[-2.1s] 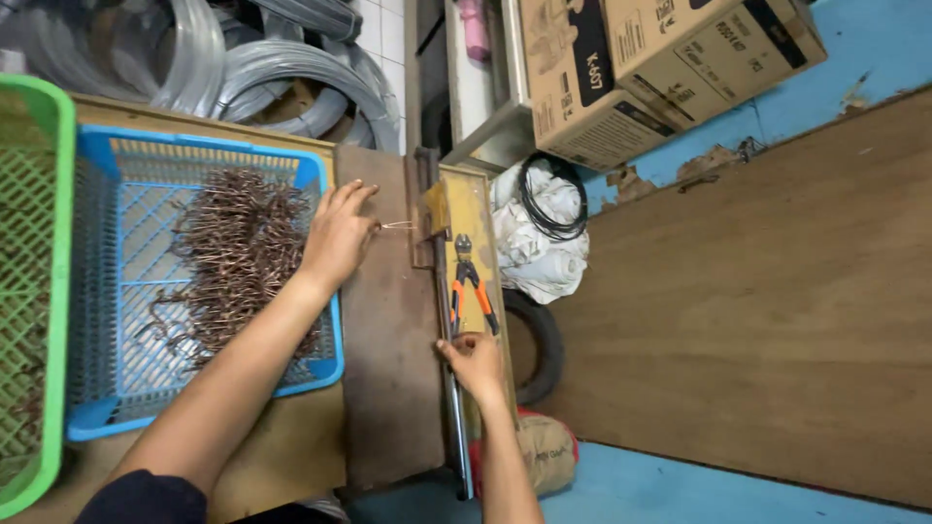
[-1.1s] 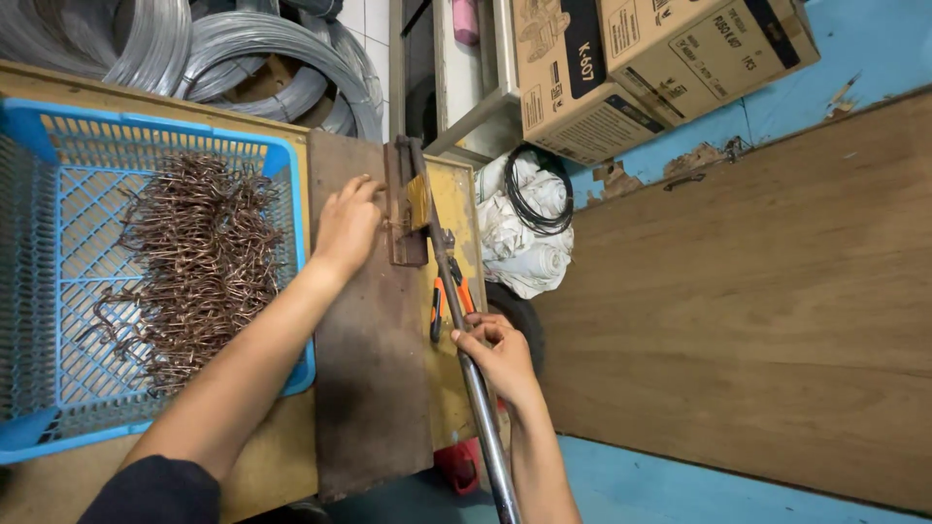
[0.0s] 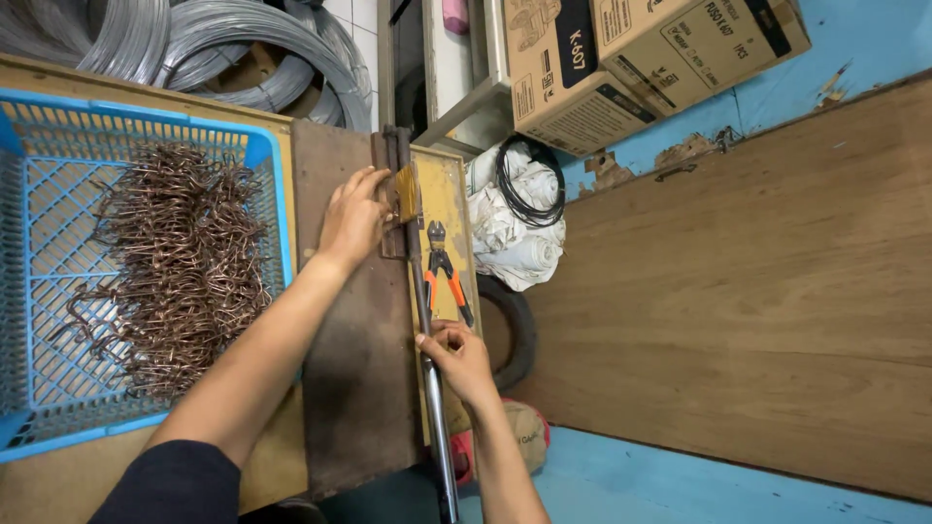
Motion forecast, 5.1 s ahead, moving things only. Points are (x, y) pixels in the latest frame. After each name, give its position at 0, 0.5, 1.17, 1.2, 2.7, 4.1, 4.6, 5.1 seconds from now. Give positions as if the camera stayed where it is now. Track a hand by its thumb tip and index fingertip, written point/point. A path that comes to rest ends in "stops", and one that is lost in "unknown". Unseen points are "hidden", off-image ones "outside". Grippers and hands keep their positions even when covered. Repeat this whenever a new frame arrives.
long metal bender lever: (427, 333) (428, 331) (427, 329) (427, 329) (422, 325) (455, 305) (421, 327) (418, 322)
short copper wire piece: (396, 217) (399, 222) (397, 218) (399, 219) hidden (402, 245) (348, 287) (267, 322)
left hand: (390, 218)/(390, 218) (393, 218)/(391, 215) (388, 218)/(389, 206) (389, 218)/(390, 209) (391, 201)/(391, 191) (394, 245)/(392, 241) (328, 298)/(324, 289) (253, 334)/(250, 326)
right hand: (420, 338)/(429, 348) (440, 287)/(389, 316) (431, 282)/(419, 335) (431, 282)/(419, 336) (417, 284)/(401, 332) (442, 287)/(454, 294) (412, 304)/(424, 309) (271, 322)/(281, 291)

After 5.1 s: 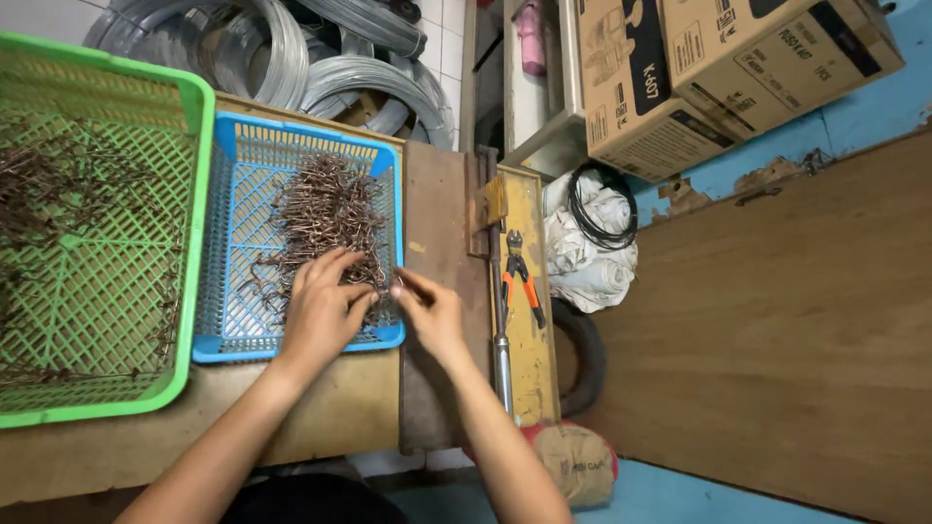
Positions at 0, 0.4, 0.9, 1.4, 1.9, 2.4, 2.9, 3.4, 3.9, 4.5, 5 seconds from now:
long metal bender lever: (499, 317) (499, 317) (499, 317) (499, 317) (499, 317) (499, 317) (499, 317) (500, 318) (500, 322) (532, 301) (529, 301)
short copper wire piece: (384, 291) (369, 221) hidden hidden hidden hidden hidden hidden hidden hidden hidden
short copper wire piece: hidden hidden hidden hidden hidden (120, 223) (297, 215) (428, 230) (459, 212) (465, 216) (462, 222)
left hand: (374, 298)/(371, 294) (362, 229)/(358, 226) (313, 264)/(322, 251) outside outside outside (254, 230)/(263, 220) (411, 236)/(415, 229) (449, 215)/(446, 215) (451, 213)/(449, 207) (445, 220)/(444, 207)
right hand: (388, 290)/(397, 268) (375, 213)/(380, 207) (382, 223)/(385, 206) (140, 238)/(130, 224) (29, 251)/(46, 246) (105, 202)/(113, 202) (332, 209)/(328, 214) (486, 285)/(511, 275) (497, 328)/(503, 334) (532, 311)/(538, 318) (529, 310)/(535, 319)

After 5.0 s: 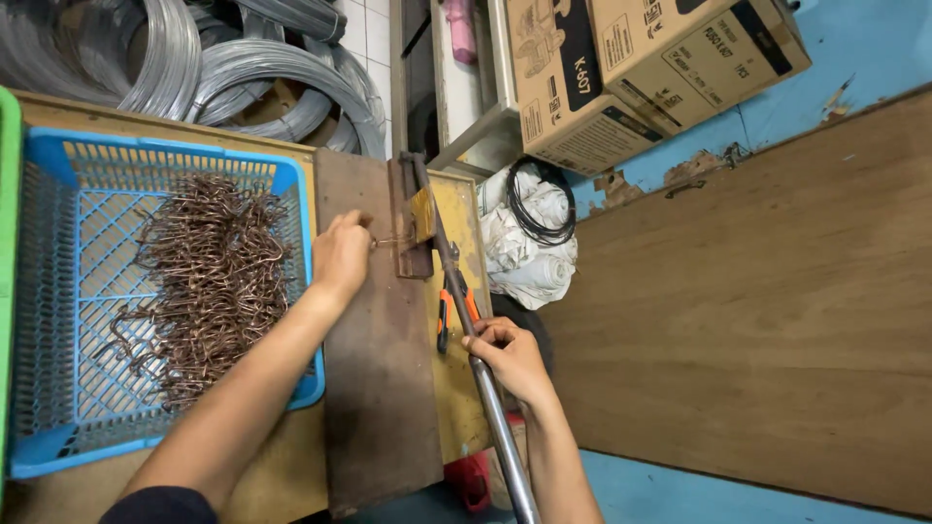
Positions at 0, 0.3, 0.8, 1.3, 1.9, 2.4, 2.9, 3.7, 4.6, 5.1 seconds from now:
long metal bender lever: (467, 329) (466, 329) (466, 333) (452, 342) (450, 352) (448, 346) (443, 351) (439, 340) (443, 347) (474, 324)
short copper wire piece: (390, 242) (396, 238) (404, 232) (412, 233) (416, 232) (416, 233) hidden hidden hidden (420, 266)
left hand: (369, 241)/(368, 225) (376, 255)/(377, 253) (382, 232)/(389, 229) (407, 237)/(406, 232) (416, 226)/(416, 234) (412, 224)/(411, 231) (413, 227)/(413, 224) (409, 227)/(413, 221) (406, 229)/(410, 238) (416, 267)/(412, 261)
right hand: (468, 343)/(475, 351) (464, 343)/(473, 351) (464, 346)/(473, 353) (449, 355)/(459, 358) (427, 333)/(427, 338) (451, 292)/(427, 347) (443, 299)/(430, 349) (422, 292)/(419, 338) (430, 327)/(440, 335) (460, 306)/(473, 318)

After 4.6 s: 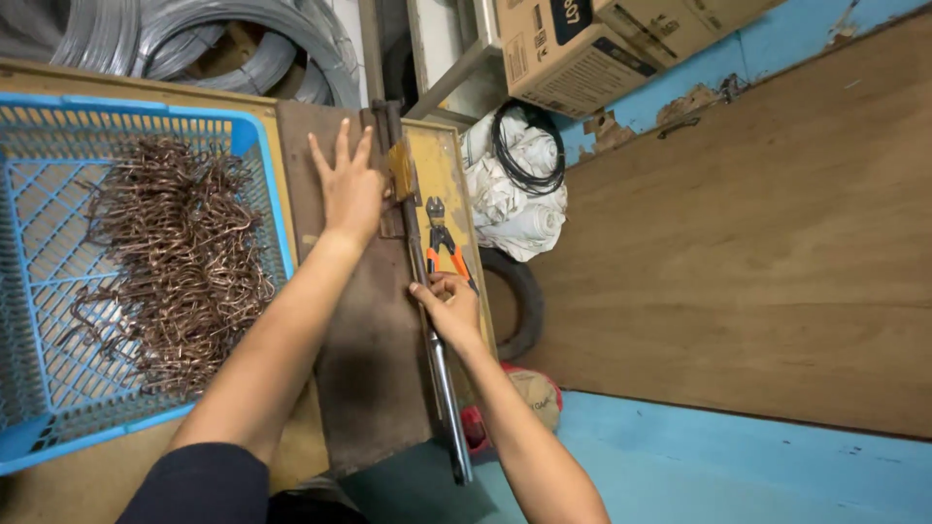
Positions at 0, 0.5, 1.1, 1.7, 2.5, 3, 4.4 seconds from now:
long metal bender lever: (428, 307) (457, 284) (427, 312) (426, 299) stops
short copper wire piece: hidden (397, 225) (322, 294) (252, 282) hidden hidden hidden
left hand: (379, 186)/(384, 196) (392, 227)/(388, 221) (305, 308)/(299, 301) (236, 297)/(234, 293) outside outside outside
right hand: (413, 288)/(425, 295) (441, 267)/(456, 278) (412, 290)/(427, 296) (260, 277)/(255, 266) (126, 270)/(119, 253) outside outside

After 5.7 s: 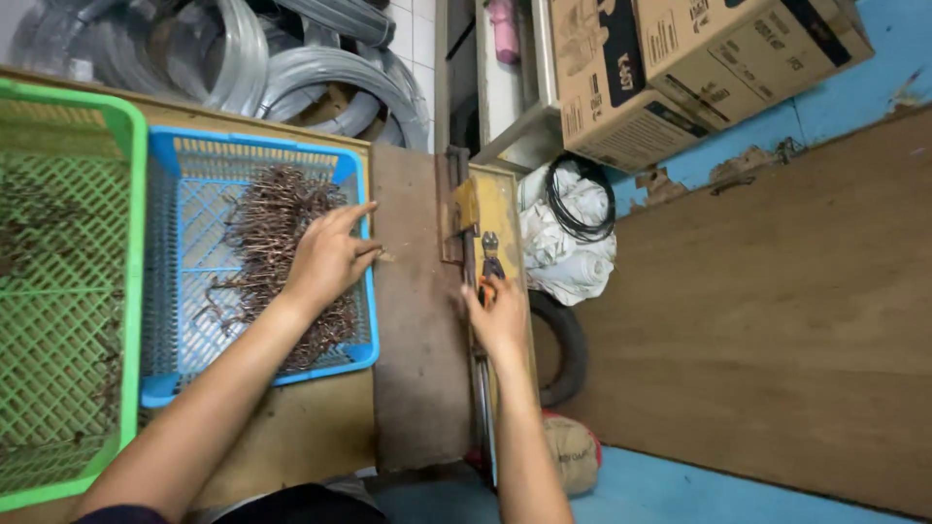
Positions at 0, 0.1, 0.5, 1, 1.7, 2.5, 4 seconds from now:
long metal bender lever: (478, 335) (476, 335) (473, 333) (500, 315) (479, 334) (478, 335) (474, 325)
short copper wire piece: (392, 252) (412, 237) (427, 225) (446, 222) (457, 227) (457, 226) hidden
left hand: (374, 256)/(381, 251) (391, 246)/(397, 239) (412, 225)/(412, 218) (434, 226)/(433, 221) (450, 228)/(451, 225) (451, 226)/(446, 219) (453, 218)/(451, 214)
right hand: (465, 288)/(483, 282) (469, 326)/(482, 327) (475, 340)/(482, 340) (501, 328)/(506, 330) (468, 334)/(467, 333) (482, 286)/(467, 338) (468, 279)/(472, 317)

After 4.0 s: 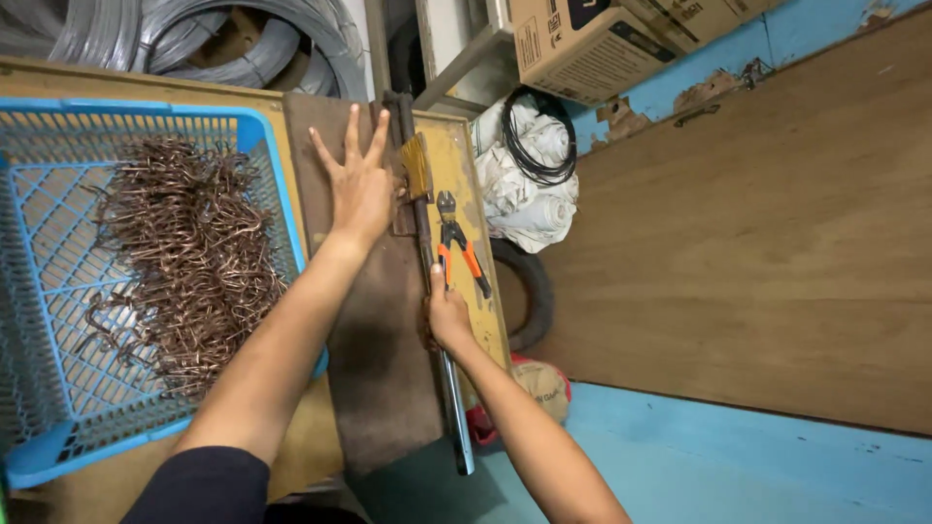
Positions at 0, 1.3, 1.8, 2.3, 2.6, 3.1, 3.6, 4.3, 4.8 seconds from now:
long metal bender lever: (437, 306) (469, 289) (462, 296) (441, 310) (439, 300) stops
short copper wire piece: hidden (408, 203) (400, 214) (382, 277) (305, 320) (239, 241) hidden hidden hidden
left hand: (401, 184)/(397, 180) (400, 205)/(401, 196) (388, 219)/(387, 212) (366, 283)/(365, 277) (278, 324)/(280, 316) (223, 243)/(227, 237) (226, 221)/(233, 202) outside outside
right hand: (424, 261)/(434, 296) (452, 273)/(467, 281) (447, 280)/(462, 287) (424, 291)/(445, 279) (342, 331)/(325, 324) (251, 271)/(254, 243) (252, 226)/(262, 223) (211, 226)/(227, 224) outside

